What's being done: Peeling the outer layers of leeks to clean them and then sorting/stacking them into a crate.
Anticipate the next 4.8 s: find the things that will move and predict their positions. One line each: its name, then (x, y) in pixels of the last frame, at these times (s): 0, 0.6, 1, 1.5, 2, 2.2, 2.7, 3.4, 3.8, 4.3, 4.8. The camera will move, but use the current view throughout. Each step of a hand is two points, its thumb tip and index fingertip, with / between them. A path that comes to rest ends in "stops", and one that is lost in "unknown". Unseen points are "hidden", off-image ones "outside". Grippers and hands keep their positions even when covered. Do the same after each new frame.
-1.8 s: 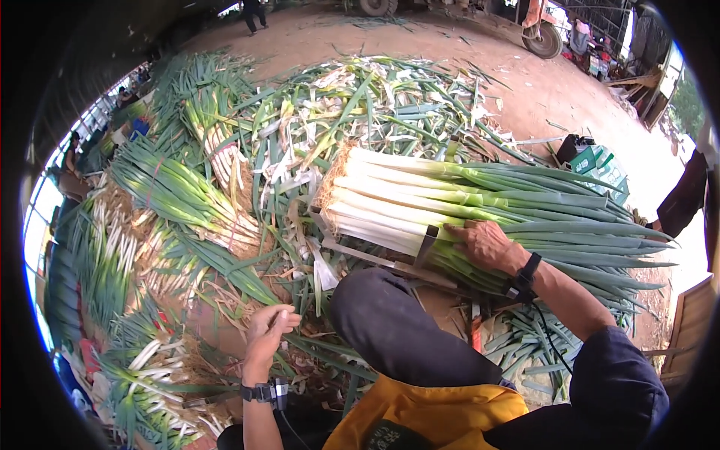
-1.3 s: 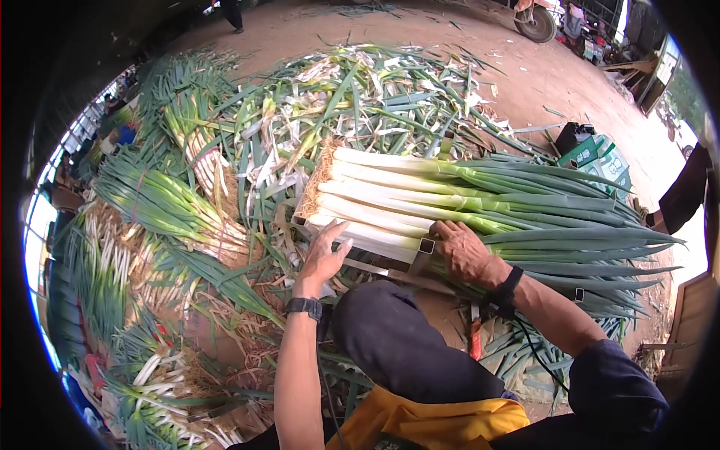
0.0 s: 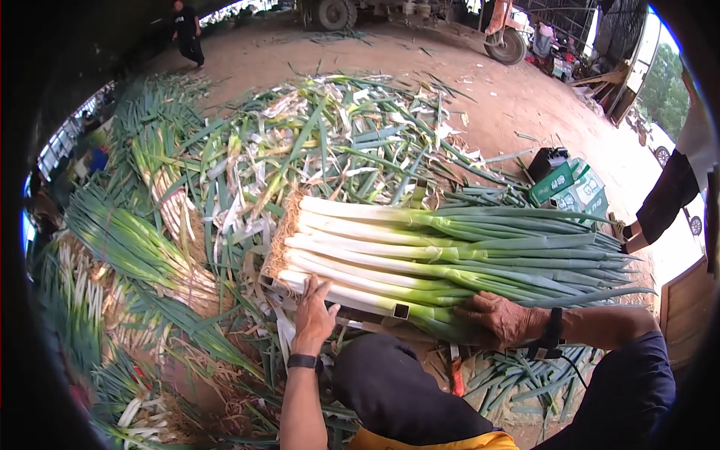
slender leek with long leaves: (214, 340) (214, 340) (214, 340) (214, 340) (214, 340) (214, 340) (209, 349) (202, 436) outside outside hidden
right hand: (478, 342)/(458, 311) (499, 348)/(467, 316) (499, 349)/(467, 321) (502, 343)/(469, 318) (413, 299)/(401, 291) (267, 364)/(274, 357) (278, 383)/(278, 363) (271, 396)/(267, 395) (307, 421)/(304, 412) (329, 433)/(322, 424) (250, 432)/(253, 428)

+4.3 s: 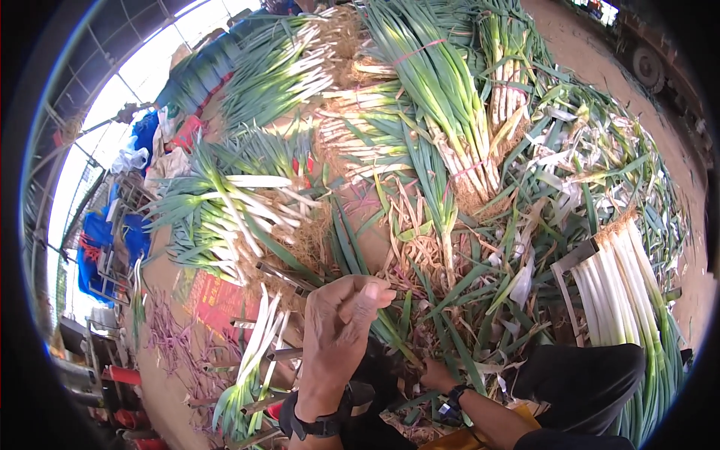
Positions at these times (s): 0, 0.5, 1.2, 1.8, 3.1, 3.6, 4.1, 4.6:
slender leek with long leaves: (384, 326) (411, 366) (441, 352) (475, 384) (435, 383) (428, 370) (419, 359) (448, 358)
left hand: (374, 289)/(376, 285) (359, 272)/(367, 270) (402, 271)/(413, 249) (455, 293)/(457, 269) (440, 288)/(440, 272) (426, 281)/(422, 265) (419, 277)/(423, 257) (391, 275)/(401, 256)
right hand: (421, 375)/(424, 363) (438, 335)/(435, 332) (449, 357)/(446, 343) (449, 346)/(453, 318) (450, 372)/(457, 370) (450, 369)/(463, 348) (426, 360)/(447, 342) (425, 350)/(446, 333)

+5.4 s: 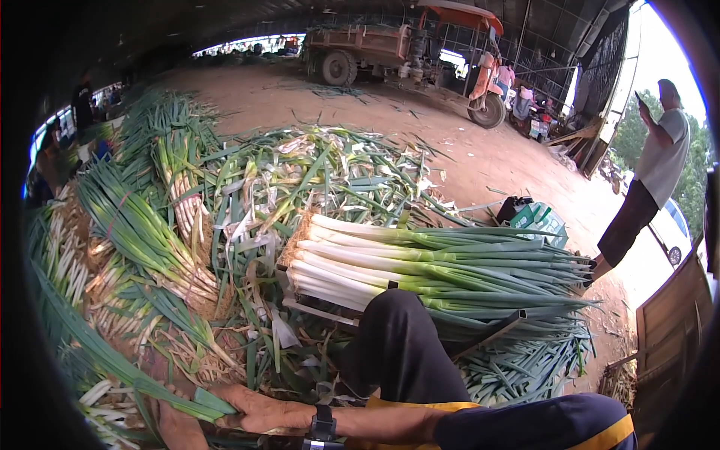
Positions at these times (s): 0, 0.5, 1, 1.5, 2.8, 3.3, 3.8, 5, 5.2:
slender leek with long leaves: (171, 399) (155, 386) (144, 414) (132, 433) (145, 393) (191, 274) hidden hidden hidden
left hand: (178, 403)/(170, 390) (183, 401)/(174, 392) (139, 416)/(141, 401) (104, 424)/(111, 413) (123, 384)/(133, 377) (125, 388)/(136, 389) (116, 437)/(118, 420) (116, 430)/(126, 425) (120, 423)/(128, 419)
right hand: (225, 425)/(198, 398) (229, 440)/(220, 426) outside/(219, 447) (292, 444)/(276, 439) (263, 419)/(262, 416) (229, 336)/(224, 337) unknown

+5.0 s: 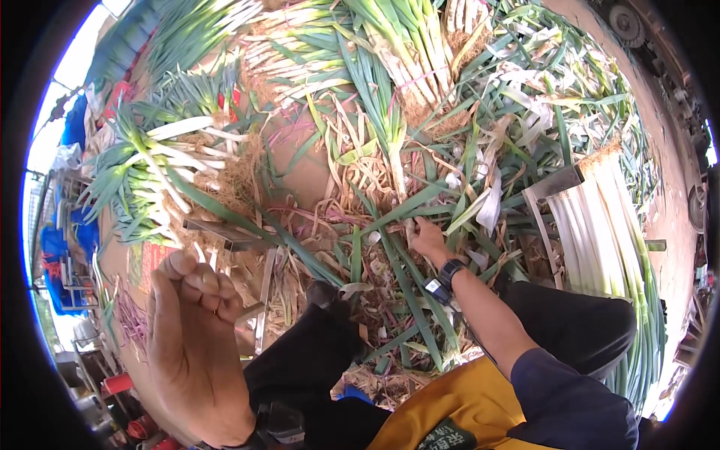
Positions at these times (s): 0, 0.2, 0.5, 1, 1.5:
thick leek with dirty skin: (391, 141) (386, 139) (393, 127) (426, 326) (297, 314)
left hand: (148, 274)/(183, 262) (170, 264)/(197, 254) (183, 258)/(224, 250) (221, 251)/(252, 225) (224, 245)/(257, 210)
right hand: (411, 232)/(416, 217) (397, 243)/(409, 226) (398, 236)/(397, 232) (443, 387)/(426, 366) (445, 382)/(443, 339)

